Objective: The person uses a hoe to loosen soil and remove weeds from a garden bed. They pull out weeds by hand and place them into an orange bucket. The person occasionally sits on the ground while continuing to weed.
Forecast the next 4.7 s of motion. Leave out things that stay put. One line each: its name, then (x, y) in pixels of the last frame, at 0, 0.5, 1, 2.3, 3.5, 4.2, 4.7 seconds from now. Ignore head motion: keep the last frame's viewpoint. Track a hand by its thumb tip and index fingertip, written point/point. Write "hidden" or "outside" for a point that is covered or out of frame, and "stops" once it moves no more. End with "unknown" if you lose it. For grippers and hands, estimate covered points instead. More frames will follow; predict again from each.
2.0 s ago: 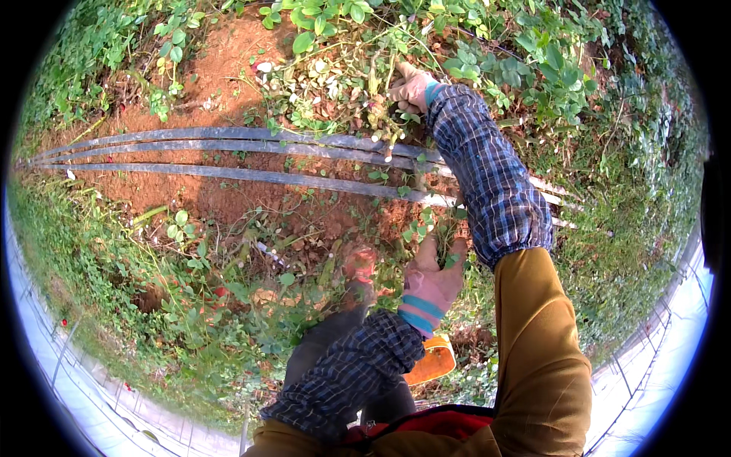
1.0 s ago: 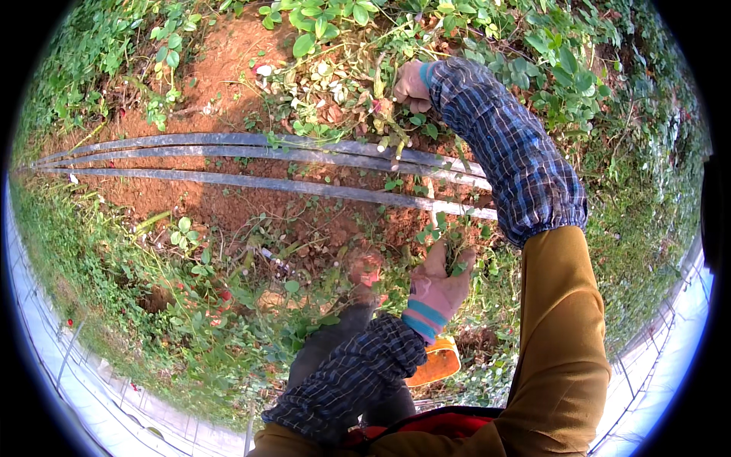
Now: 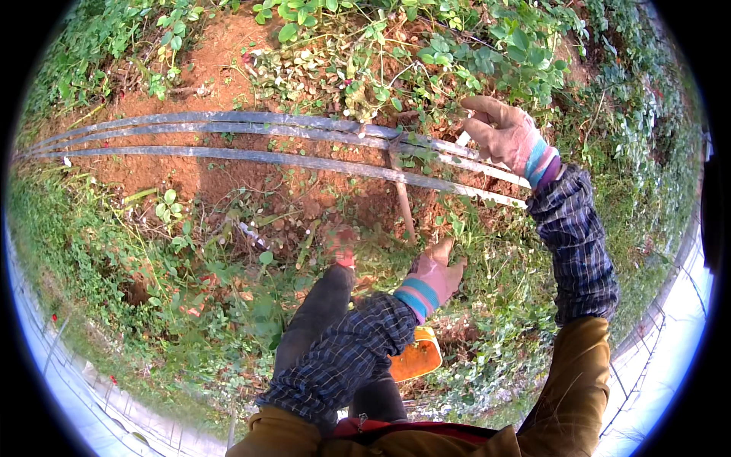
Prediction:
bunch of green weeds: (459, 234) (447, 216) (468, 218) hidden hidden (417, 223) (475, 333)
left hand: (463, 258)/(448, 246) (443, 238)/(434, 228) (463, 251)/(454, 240) (460, 271)/(457, 276) (459, 273)/(454, 276) (417, 239)/(415, 238) (455, 349)/(457, 346)
right hand: (460, 133)/(457, 115) (387, 47)/(400, 54) (430, 136)/(415, 107) (325, 111)/(324, 107) (224, 83)/(224, 87) (467, 263)/(459, 245) (405, 243)/(411, 228)

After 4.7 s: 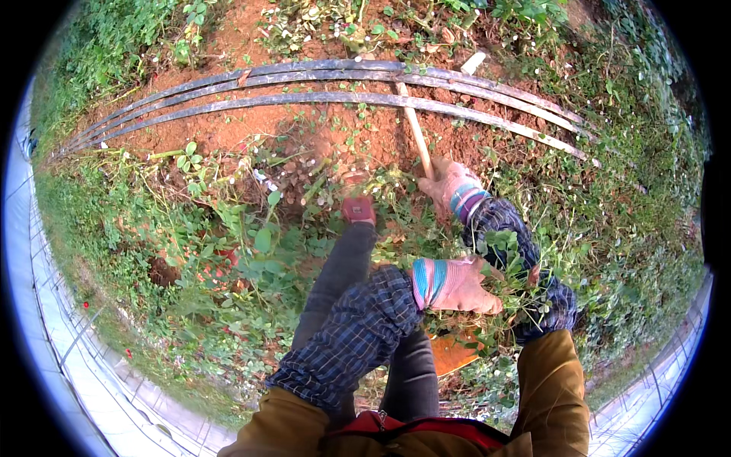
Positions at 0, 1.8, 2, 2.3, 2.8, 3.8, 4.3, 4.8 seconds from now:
wooden-handled hand hoe: (410, 117) (324, 51) (375, 95) hidden hidden (400, 130) stops
bunch of green weeds: (512, 286) hidden hidden hidden hidden (480, 408) (428, 409) (420, 395)
clump of pale wilted leaves: (302, 23) (302, 23) (302, 23) (302, 23) (286, 21) hidden hidden hidden
left hand: (487, 306)/(490, 306) (498, 328)/(505, 332) (505, 342)/(504, 335) (499, 332)/(506, 316) (477, 300)/(477, 291) (435, 434)/(446, 433) (444, 440)/(449, 428) (467, 351)/(472, 338)
right hand: (425, 186)/(433, 174) (353, 89)/(355, 87) (390, 116)/(394, 115) (318, 75)/(323, 57) (292, 26)/(296, 29) (470, 435)/(473, 419) (408, 436)/(417, 425) (416, 418)/(427, 409)

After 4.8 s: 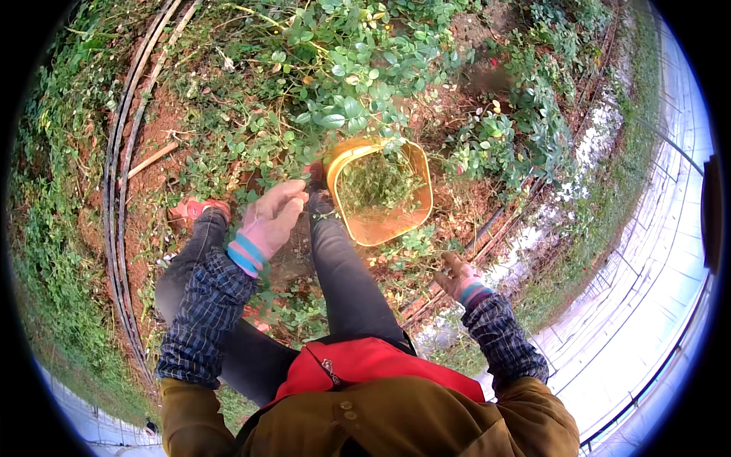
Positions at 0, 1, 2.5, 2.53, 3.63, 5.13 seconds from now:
wooden-handled hand hoe: (150, 161) (133, 166) (139, 149) (137, 150) (133, 185) (118, 179)
left hand: (299, 204)/(300, 186) (246, 176)/(258, 178) (225, 171)/(238, 176) (225, 172)/(238, 177) (239, 160)/(248, 152) (241, 179)/(252, 184)
right hand: (436, 276)/(444, 255) (165, 143)/(167, 133) (159, 111)/(174, 94) (155, 110)/(171, 96) (161, 147)/(179, 134) (157, 118)/(173, 103)

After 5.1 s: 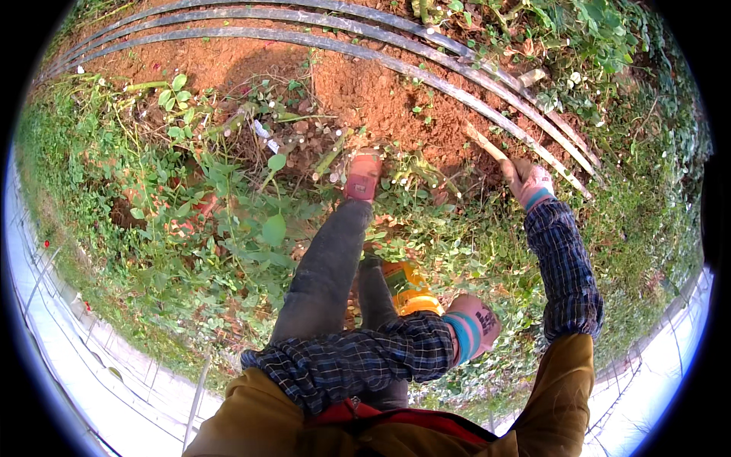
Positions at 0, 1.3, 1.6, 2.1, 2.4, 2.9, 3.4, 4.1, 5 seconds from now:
wooden-handled hand hoe: (480, 139) (450, 118) (465, 109) (465, 109) (465, 109) (465, 109) (465, 109) (459, 128) (397, 95)
small handful of weed sprigs: hidden hidden hidden hidden (395, 87) hidden hidden (415, 157) (453, 156)
left hand: (483, 339)/(471, 334) (493, 314)/(486, 314) (489, 310)/(480, 311) (480, 309)/(475, 307) (495, 314)/(487, 305) (483, 319)/(479, 318) (507, 217)/(497, 187) (434, 155)/(439, 142) (487, 152)/(488, 142)
right hand: (498, 152)/(506, 170) (477, 170)/(478, 163) (484, 95)/(487, 85) (481, 45)/(473, 53) (412, 110)/(412, 116) (449, 34)/(458, 35) (480, 78)/(480, 74) (498, 164)/(514, 133) (450, 126)/(456, 130)

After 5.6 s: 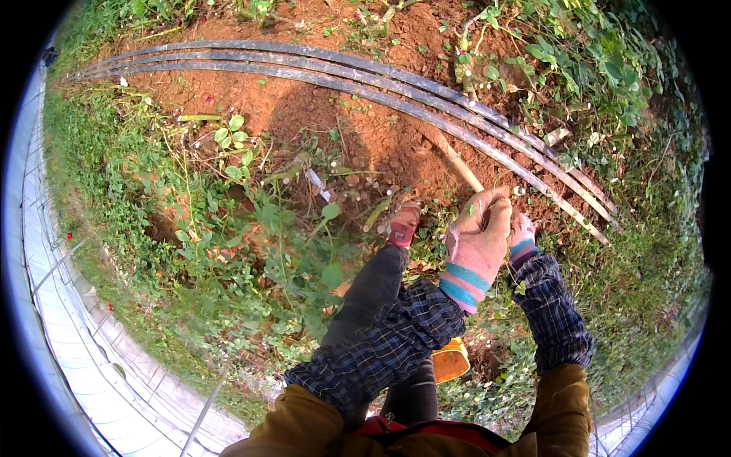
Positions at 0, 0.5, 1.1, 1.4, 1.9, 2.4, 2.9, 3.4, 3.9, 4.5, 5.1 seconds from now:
wooden-handled hand hoe: (450, 154) (417, 123) (443, 153) (443, 155) (445, 156) (469, 177) (448, 200) (446, 109) (422, 106) stops
small handful of weed sprigs: (473, 210) (446, 203) (405, 141) (388, 118) (366, 89) (360, 76) (354, 65) (349, 55) (356, 43) hidden hidden
left hand: (505, 199)/(505, 189) (486, 187)/(484, 174) (376, 51)/(338, 42) (374, 47)/(364, 57) (361, 52)/(359, 66) (361, 39)/(349, 34) (271, 13)/(272, 4) (363, 37)/(357, 36) (368, 57)/(359, 43) (368, 57)/(357, 38) (363, 36)/(353, 36)
right hand: (487, 199)/(490, 195) (432, 142)/(442, 136) (482, 190)/(488, 197) (483, 192)/(485, 197) (481, 189)/(485, 193) (507, 236)/(502, 234) (497, 256)/(499, 262) (477, 192)/(476, 182) (436, 174)/(428, 182) (427, 180)/(423, 187) (428, 167)/(425, 179)

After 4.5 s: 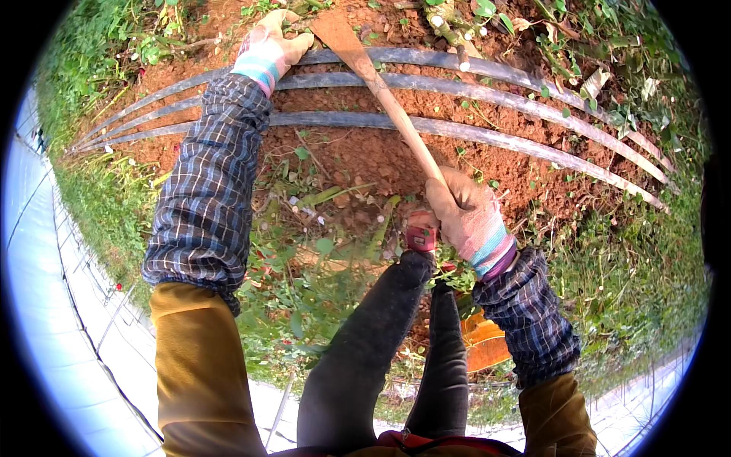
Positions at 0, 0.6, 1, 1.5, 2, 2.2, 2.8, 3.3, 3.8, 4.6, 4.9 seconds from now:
wooden-handled hand hoe: (383, 95) (380, 94) (418, 98) (419, 101) (415, 94) (411, 92) (410, 94) (388, 87) (329, 65) (383, 91) (384, 93)
small handful of weed sprigs: hidden hidden (276, 46) (283, 26) (279, 26) (278, 26) (253, 47) (202, 102) (223, 66) (277, 57) (244, 75)
left hand: (313, 38)/(293, 21) (301, 15)/(291, 19) (268, 51)/(271, 32) (288, 34)/(274, 3) (273, 36)/(275, 24) (279, 26)/(277, 20) (237, 45)/(239, 26) (193, 94)/(176, 84) (246, 69)/(234, 67) (267, 13)/(263, 19) (228, 46)/(228, 44)
right hand: (429, 187)/(427, 196) (424, 174)/(423, 190) (463, 202)/(454, 206) (467, 208)/(464, 206) (464, 191)/(460, 182) (460, 188)/(455, 176) (463, 189)/(456, 179) (467, 177)/(457, 149) (384, 111)/(385, 96) (458, 166)/(448, 142) (459, 163)/(451, 139)

